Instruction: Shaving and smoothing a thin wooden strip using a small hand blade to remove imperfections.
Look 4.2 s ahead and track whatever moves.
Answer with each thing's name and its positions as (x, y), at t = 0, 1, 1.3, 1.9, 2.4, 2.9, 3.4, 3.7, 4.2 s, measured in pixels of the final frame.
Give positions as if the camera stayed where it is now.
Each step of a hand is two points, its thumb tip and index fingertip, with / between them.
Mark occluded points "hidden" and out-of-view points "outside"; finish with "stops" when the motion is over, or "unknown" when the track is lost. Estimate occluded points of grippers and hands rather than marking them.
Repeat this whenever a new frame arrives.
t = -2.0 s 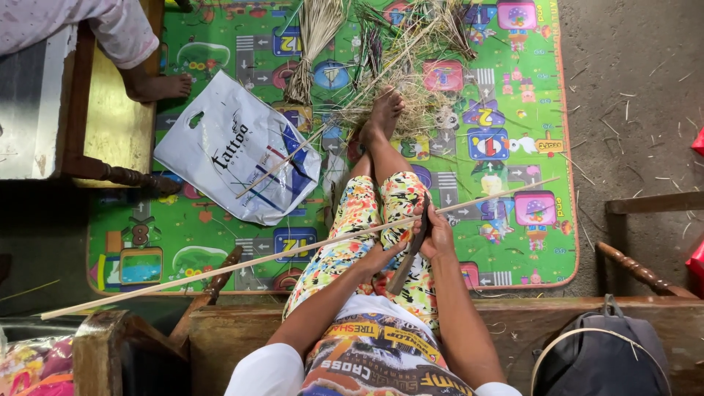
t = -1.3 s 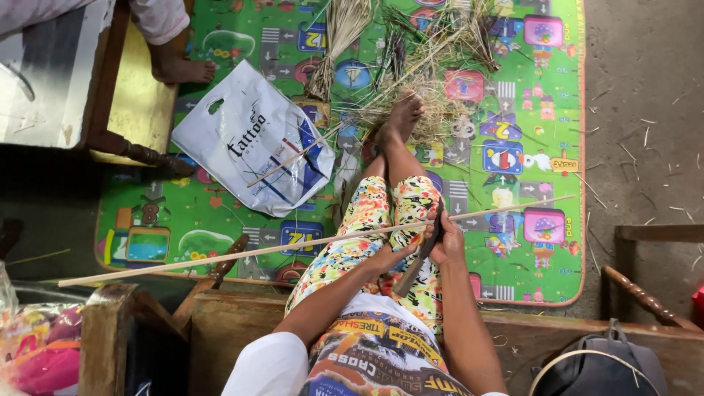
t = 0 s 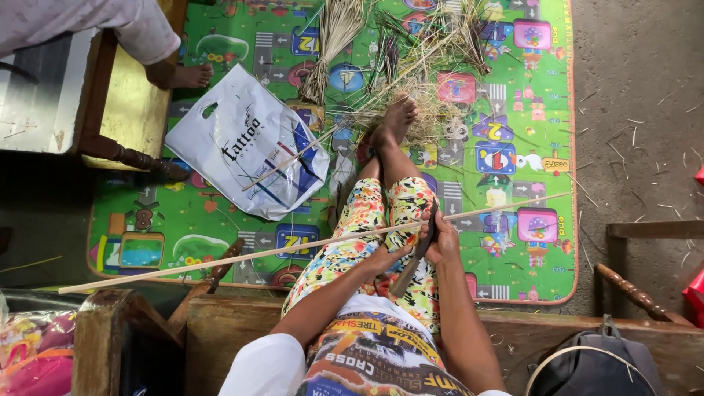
long thin wooden strip: (317, 243) (321, 242) (321, 242) (322, 242) (377, 232) (363, 231) (441, 194) (445, 194) (454, 205)
dark hand knife: (420, 249) (420, 249) (420, 249) (421, 249) (418, 251) (433, 244) (441, 251) (429, 258) (491, 248)
left hand: (412, 244)/(387, 246) (413, 246)/(393, 245) (414, 248)/(396, 247) (415, 245)/(386, 246) (412, 245)/(390, 246) (401, 257)/(403, 250) (403, 214)/(406, 214) (412, 208)/(411, 213) (391, 230)/(397, 235)
right hand: (437, 210)/(431, 210) (436, 211)/(430, 210) (437, 211)/(431, 210) (436, 210)/(431, 210) (433, 209)/(430, 211) (451, 202)/(442, 206) (451, 199)/(458, 188) (422, 213)/(426, 196) (494, 196)/(493, 183)

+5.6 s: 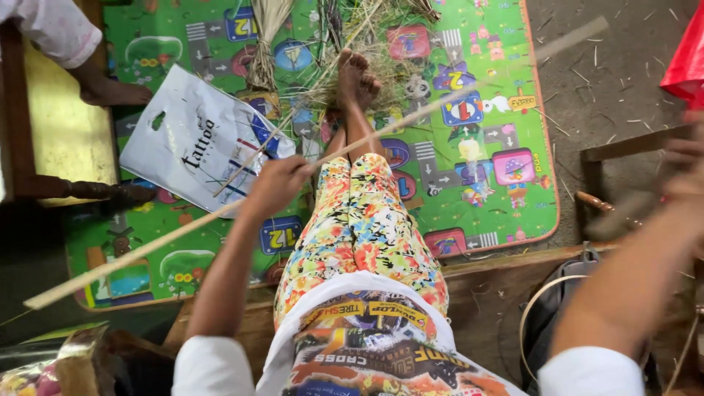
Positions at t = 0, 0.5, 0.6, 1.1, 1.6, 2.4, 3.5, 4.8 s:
long thin wooden strip: (319, 164) (356, 159) (357, 160) (331, 181) (129, 251) (122, 278) (96, 247) (122, 283)
dark hand knife: (655, 196) (404, 195) (410, 192) (476, 164) (583, 169) (459, 246) (483, 264) (482, 269)
left hand: (316, 175)/(313, 172) (371, 153)/(368, 153) (368, 157)/(364, 164) (320, 190)/(322, 190) (176, 230)/(183, 234) (158, 254)/(160, 254) (105, 255)/(93, 243) (114, 286)/(119, 297)
right hand: (503, 101)/(495, 109) (385, 146)/(387, 139) (396, 143)/(395, 135) (474, 106)/(482, 104) (602, 121)/(609, 117) (437, 229)/(440, 236) (443, 250)/(450, 240) (452, 248)/(458, 248)

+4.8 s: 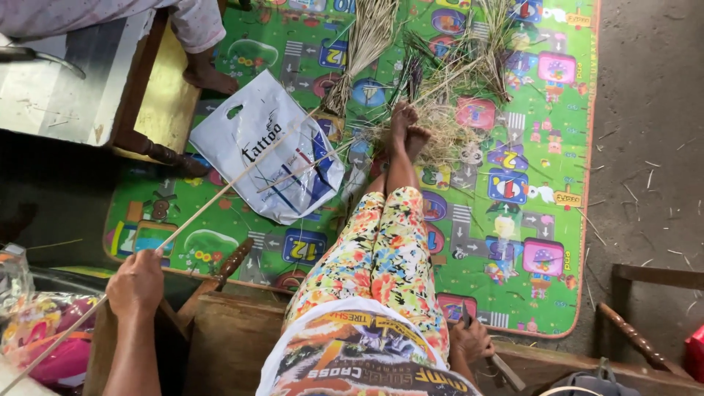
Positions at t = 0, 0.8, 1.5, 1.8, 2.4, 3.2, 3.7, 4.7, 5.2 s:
long thin wooden strip: (163, 247) (248, 260) (396, 242) (418, 238) (433, 245) (429, 239) (425, 229) (370, 250) (413, 251)
dark hand knife: (488, 351) (467, 286) (449, 275) (442, 279) (432, 280) (431, 276) (457, 269) (429, 280) (428, 281)
left hand: (156, 249)/(154, 259) (301, 227)/(301, 227) (415, 245)/(416, 240) (412, 241)/(413, 236) (380, 260)/(377, 256) (405, 247)/(401, 249) (418, 236)/(428, 229) (378, 257)/(374, 254) (385, 259)/(381, 257)
right hand: (465, 320)/(470, 321) (463, 253)/(459, 257) (454, 236)/(453, 229) (443, 244)/(444, 233) (428, 246)/(429, 248) (434, 242)/(435, 239) (458, 233)/(460, 221) (429, 245)/(424, 245) (422, 244)/(420, 244)

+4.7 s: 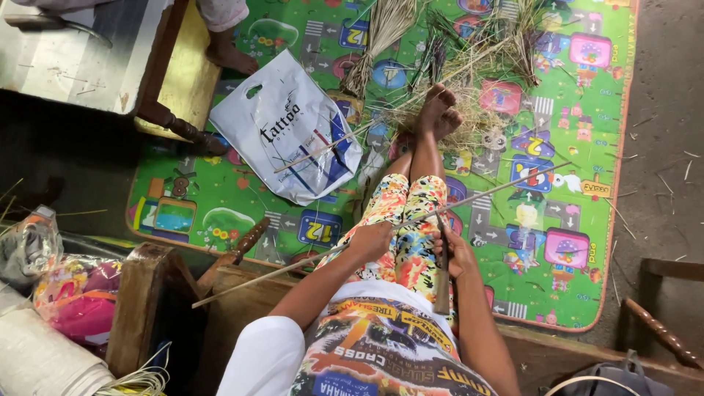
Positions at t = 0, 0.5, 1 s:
long thin wooden strip: (385, 230) (429, 232) (425, 231)
left hand: (393, 236)/(389, 233) (401, 237)/(396, 235) (352, 310)/(348, 301)

